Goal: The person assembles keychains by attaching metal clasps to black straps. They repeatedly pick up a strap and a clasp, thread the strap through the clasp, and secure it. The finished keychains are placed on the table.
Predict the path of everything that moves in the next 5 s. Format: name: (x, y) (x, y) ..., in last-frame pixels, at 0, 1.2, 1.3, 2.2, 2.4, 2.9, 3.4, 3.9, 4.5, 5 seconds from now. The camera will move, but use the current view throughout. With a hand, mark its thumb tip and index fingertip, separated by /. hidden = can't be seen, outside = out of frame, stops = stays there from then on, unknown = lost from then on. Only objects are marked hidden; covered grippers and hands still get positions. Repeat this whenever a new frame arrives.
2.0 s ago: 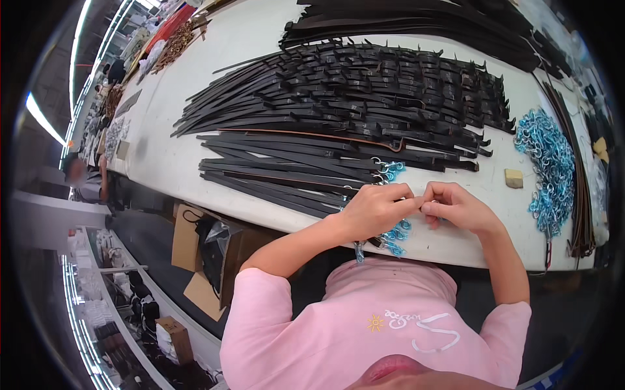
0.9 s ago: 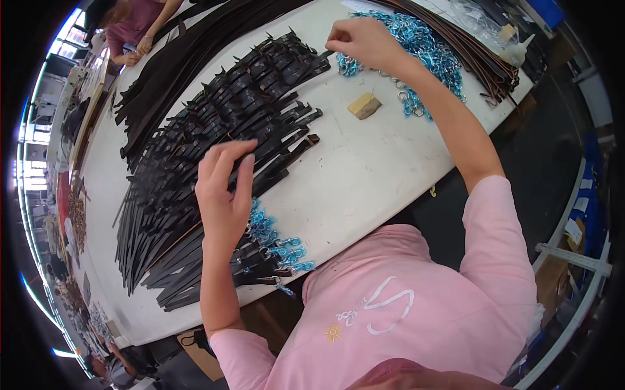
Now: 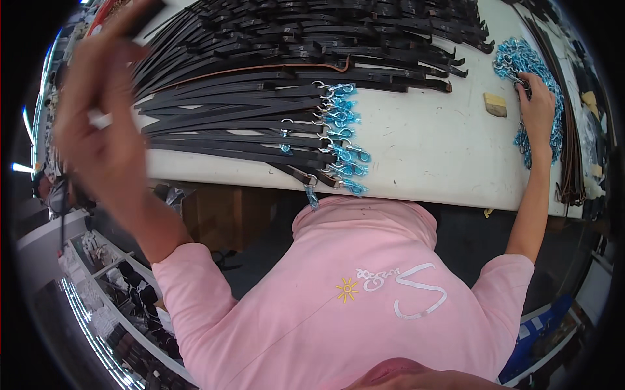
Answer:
black leather strap: hidden (297, 107) (299, 106) (375, 129) (370, 129) (353, 132) (388, 125) (388, 125) (365, 129) (338, 122)
silver metal clasp: (524, 86) (368, 106) (368, 102) (430, 129) (427, 130) (424, 121) (421, 121) (421, 120) (420, 118) (415, 129)
right hand: (522, 84)/(524, 75) (366, 117)/(359, 109) (365, 112)/(355, 107) (406, 141)/(416, 133) (407, 131)/(413, 131) (399, 118)/(400, 127) (397, 118)/(398, 126) (397, 117)/(398, 124) (398, 115)/(399, 122) (390, 132)/(393, 130)

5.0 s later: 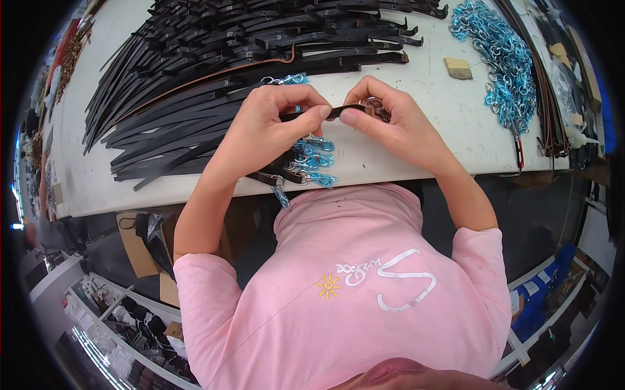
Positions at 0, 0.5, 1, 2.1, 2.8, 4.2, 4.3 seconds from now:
black leather strap: (293, 116) (303, 103) (309, 76) (301, 80) (312, 78) (316, 103) (316, 102)
silver metal clasp: (375, 107) (376, 88) (338, 72) (334, 80) (347, 78) hidden hidden
left hand: (322, 112)/(322, 117) (304, 111)/(308, 92) (333, 84)/(333, 79) (324, 79)/(320, 82) (317, 87)/(317, 72) (339, 116)/(344, 88) (340, 117)/(343, 88)
right hand: (349, 115)/(353, 113) (377, 82)/(352, 85) (339, 68)/(330, 61) (347, 71)/(331, 67) (361, 69)/(351, 61) (334, 106)/(331, 109) (335, 106)/(330, 108)

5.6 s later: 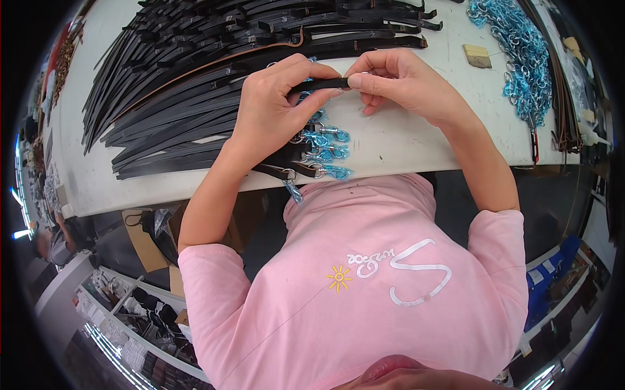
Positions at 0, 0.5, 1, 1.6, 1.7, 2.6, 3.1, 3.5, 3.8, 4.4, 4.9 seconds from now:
black leather strap: (314, 85) (315, 88) (314, 87) (337, 84) (336, 84) (335, 84) (335, 83) (340, 81) (340, 81) (338, 81) (313, 79)
left hand: (333, 92)/(330, 78) (335, 95)/(336, 79) (334, 94)/(334, 79) (323, 84)/(324, 79) (322, 82)/(321, 81) (320, 82)/(319, 84) (320, 80)/(321, 83) (329, 85)/(328, 84) (331, 87)/(326, 83) (328, 85)/(328, 85) (339, 80)/(331, 86)

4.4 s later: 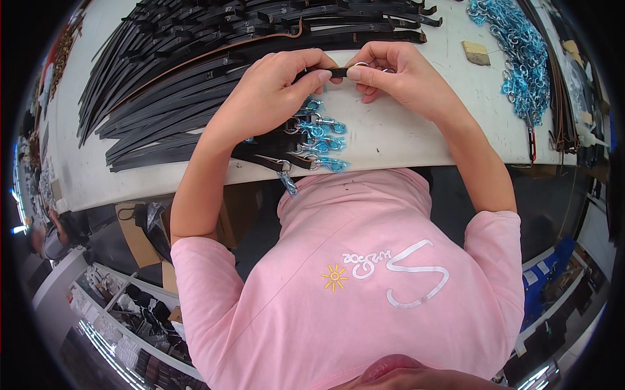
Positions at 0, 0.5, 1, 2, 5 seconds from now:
black leather strap: (336, 72) (312, 70) (311, 68) (331, 88) (198, 118)
silver metal clasp: (370, 67) (368, 64) (368, 57) hidden (325, 87)
left hand: (327, 76)/(326, 77) (337, 72)/(329, 78) (330, 74)/(330, 58) (337, 98)/(338, 83) (326, 41)/(332, 50)
right hand: (347, 73)/(348, 75) (350, 71)/(349, 75) (363, 57)/(353, 60) (355, 84)/(357, 93) (355, 47)/(354, 50)

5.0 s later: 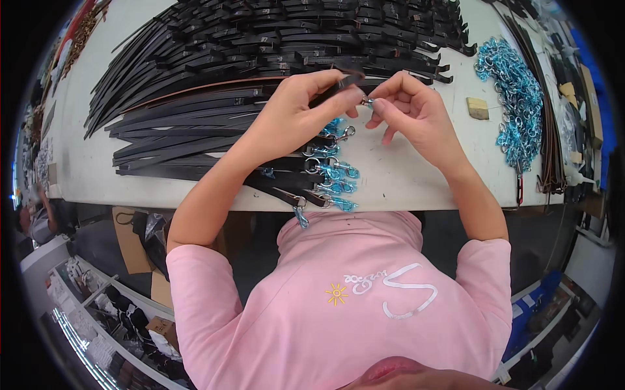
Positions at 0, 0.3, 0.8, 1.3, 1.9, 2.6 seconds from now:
black leather strap: (327, 95) (320, 94) (324, 97) (346, 104) (349, 106) (328, 108)
metal clasp with blue film: (369, 102) (364, 106) (362, 110) (397, 97) (394, 103) (374, 106)
left hand: (353, 94)/(356, 100) (346, 96)/(345, 101) (351, 98)/(345, 110) (354, 113)/(355, 99) (344, 117)/(356, 92) (361, 120)/(359, 95)
right hand: (377, 103)/(375, 104) (379, 96)/(359, 97) (375, 108)/(358, 101) (395, 97)/(384, 94) (392, 110)/(385, 102) (387, 106)/(392, 102)

